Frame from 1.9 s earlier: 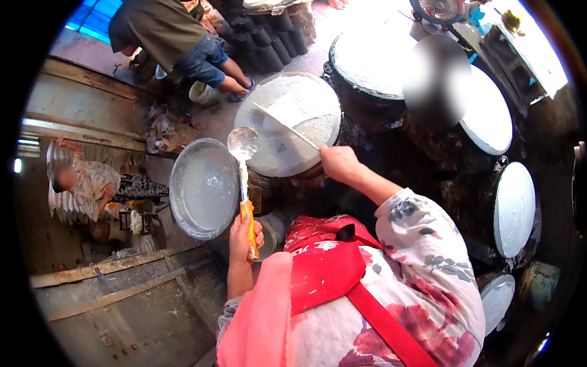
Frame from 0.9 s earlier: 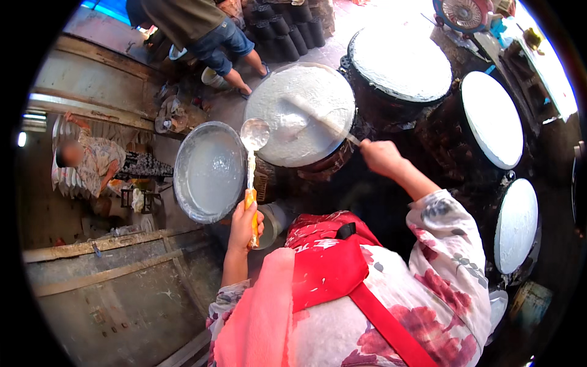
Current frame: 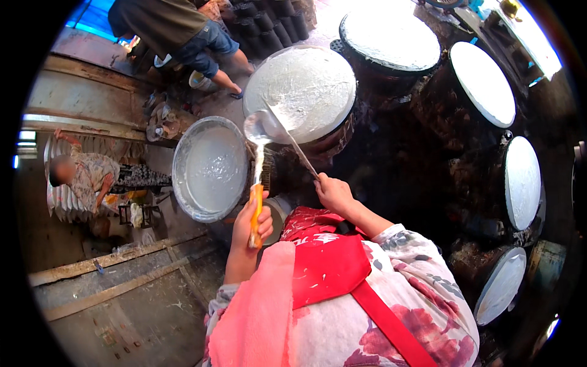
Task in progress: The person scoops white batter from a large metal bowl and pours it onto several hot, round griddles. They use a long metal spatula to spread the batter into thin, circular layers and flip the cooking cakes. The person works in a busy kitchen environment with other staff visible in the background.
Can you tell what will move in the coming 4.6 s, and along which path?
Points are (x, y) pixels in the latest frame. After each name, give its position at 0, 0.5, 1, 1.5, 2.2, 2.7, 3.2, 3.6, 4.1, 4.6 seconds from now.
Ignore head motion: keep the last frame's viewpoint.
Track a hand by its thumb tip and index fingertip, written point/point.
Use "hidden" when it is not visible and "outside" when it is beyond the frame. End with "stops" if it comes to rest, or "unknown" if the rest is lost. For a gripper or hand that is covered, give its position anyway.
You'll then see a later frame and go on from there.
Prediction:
metal ladle with orange handle: (259, 172) (199, 192) (198, 187) (349, 140) (513, 137) (502, 119) (506, 164) (497, 191) (498, 153) (315, 109)
long metal spatula: (293, 141) (327, 97) (279, 171) (411, 155) (524, 229) (535, 266) hidden outside (478, 244) (403, 170)
thin round pancake: (500, 285) (500, 285) (500, 285) (500, 285) (501, 287) (499, 292) outside (407, 349) stops
left hand: (251, 197)/(266, 191) (199, 220)/(210, 207) (192, 210)/(205, 202) (313, 159)/(332, 164) (501, 147)/(498, 150) (487, 138)/(484, 129) (490, 152)/(493, 167) (488, 176)/(487, 190) (483, 159)/(481, 166) (316, 155)/(322, 141)
right hand: (316, 182)/(321, 183) (337, 141)/(341, 141) (322, 206)/(324, 203) (411, 208)/(413, 207) (511, 255)/(508, 265) (519, 272)/(515, 273) outside (357, 362)/(355, 361) (449, 267)/(441, 273) (427, 206)/(430, 210)

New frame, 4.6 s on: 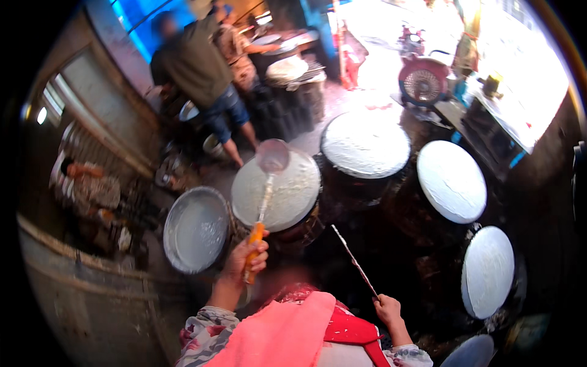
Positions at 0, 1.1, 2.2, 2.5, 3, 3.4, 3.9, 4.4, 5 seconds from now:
metal ladle with orange handle: (263, 209) (218, 251) (161, 231) (180, 201) (403, 229) outside outside (475, 366) (489, 347)
long metal spatula: (356, 264) (269, 249) (269, 225) (294, 227) (426, 309) outside outside outside outside
left hand: (255, 242)/(265, 233) (216, 259)/(223, 261) (172, 245)/(174, 248) (175, 212)/(183, 211) (368, 233)/(381, 243) outside outside (464, 356)/(475, 354) (476, 338)/(486, 335)
right hand: (374, 298)/(378, 302) (289, 279)/(297, 282) (286, 262)/(289, 268) (302, 270)/(303, 276) (393, 327)/(384, 328) outside outside outside outside

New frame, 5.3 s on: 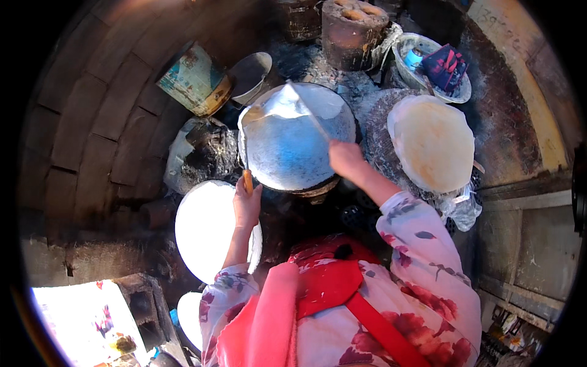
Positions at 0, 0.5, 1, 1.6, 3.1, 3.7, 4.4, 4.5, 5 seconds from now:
metal ladle with orange handle: (245, 154) (243, 177) (240, 198) (238, 208) (238, 212) (244, 211) (256, 211) (256, 211) (261, 213)
long metal spatula: (311, 114) (286, 129) (299, 98) (283, 146) (320, 168) (335, 150) (341, 131) (339, 117) (352, 110)
left hand: (260, 186)/(246, 177) (261, 209)/(245, 203) (263, 229)/(250, 225) (260, 236)/(255, 234) (260, 245)/(258, 240) (258, 238)/(258, 230) (266, 240)/(268, 234) (268, 240)/(269, 234) (270, 238)/(273, 233)
right hand: (336, 152)/(336, 150) (329, 151)/(328, 149) (335, 123)/(334, 125) (337, 149)/(336, 150) (343, 208)/(344, 211) (364, 184)/(365, 188) (372, 157)/(375, 160) (367, 143)/(371, 146) (368, 144)/(369, 146)

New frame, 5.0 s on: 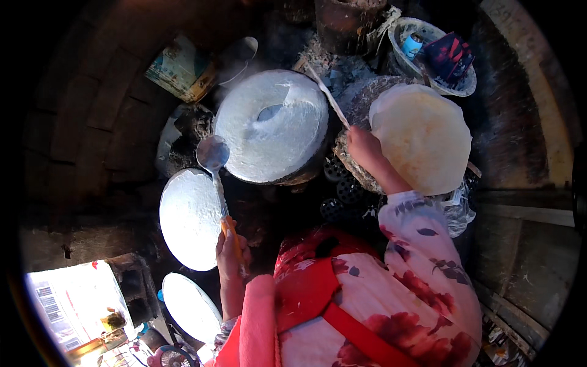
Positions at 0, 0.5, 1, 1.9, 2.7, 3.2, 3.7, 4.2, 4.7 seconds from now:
metal ladle with orange handle: (223, 204) (229, 194) (225, 186) (203, 200) (237, 323) (270, 356) outside outside outside
long metal spatula: (330, 98) (292, 114) (284, 128) (284, 89) (287, 127) (264, 194) (234, 317) (275, 353) (228, 318)
left hand: (228, 229)/(235, 223) (231, 220)/(241, 213) (232, 209)/(235, 206) (200, 226)/(214, 211) (252, 342)/(253, 328) (285, 363)/(283, 351) outside outside outside
right hand: (346, 136)/(348, 138) (323, 139)/(322, 137) (319, 148)/(318, 147) (311, 131)/(313, 132) (317, 152)/(325, 150) (315, 206)/(321, 199) (264, 303)/(267, 295) (266, 334)/(261, 326) (235, 300)/(235, 290)

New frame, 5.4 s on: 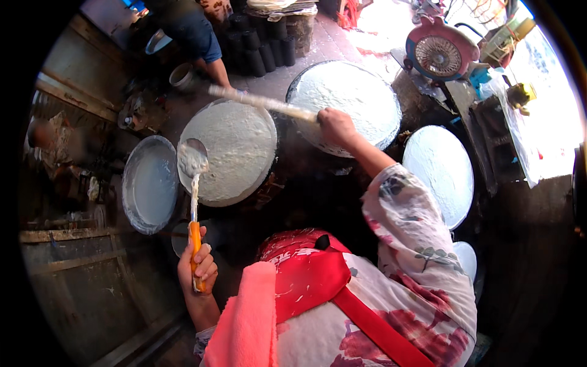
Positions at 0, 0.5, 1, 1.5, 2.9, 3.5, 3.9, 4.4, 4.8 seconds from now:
metal ladle with orange handle: (194, 211) (219, 186) (275, 224) (306, 266) (283, 248) (140, 206) (166, 190) (163, 214) (92, 208)
long metal spatula: (269, 104) (391, 203) (497, 329) outside (370, 268) (298, 190) (280, 184) (258, 180) (222, 156)
thin round pancake: (347, 106) (416, 75) (408, 328) outside outside hidden hidden hidden hidden
left hand: (187, 240)/(202, 227) (207, 217)/(226, 206) (249, 233)/(265, 239) (277, 250)/(282, 259) (255, 253)/(272, 259) (135, 225)/(149, 224) (168, 210)/(165, 209) (161, 223)/(166, 224) (94, 227)/(98, 225)
right hand: (324, 121)/(324, 121) (444, 88)/(441, 87) (436, 326)/(440, 324) outside (332, 296)/(327, 298) (287, 240)/(290, 247) (275, 240)/(280, 241) (261, 233)/(262, 238) (234, 208)/(238, 214)

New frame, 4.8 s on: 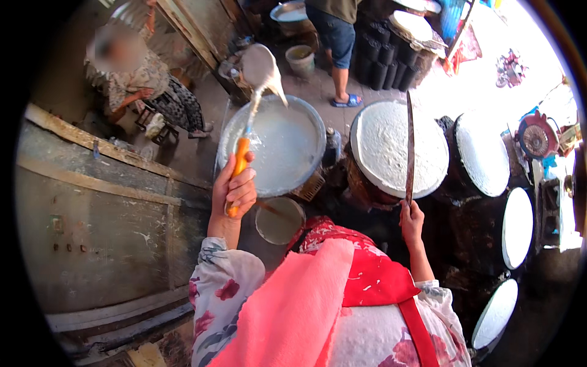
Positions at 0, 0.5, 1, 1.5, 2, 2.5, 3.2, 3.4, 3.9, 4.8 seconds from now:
metal ladle with orange handle: (248, 127) (246, 138) (383, 93) (506, 162) (489, 144) (475, 132) (462, 130) (457, 132) (456, 138) (450, 140)
long metal spatula: (410, 151) (414, 163) (466, 181) (500, 190) (498, 175) (495, 168) (490, 147) (500, 153) (482, 145) (476, 149)
left hand: (230, 154)/(249, 155) (257, 163)/(256, 168) (368, 105)/(379, 110) (502, 175)/(498, 169) (478, 161)/(481, 144) (466, 153)/(467, 134) (457, 153)/(454, 136) (454, 157)/(448, 141) (456, 162)/(450, 150) (452, 165)/(446, 159)
right hand: (404, 202)/(402, 208) (405, 212)/(403, 220) (450, 214)/(446, 213) (487, 212)/(486, 210) (489, 196)/(490, 193) (489, 191)/(487, 190) (489, 179)/(488, 179) (496, 178)/(496, 177) (489, 179)/(488, 178) (492, 182)/(490, 181)

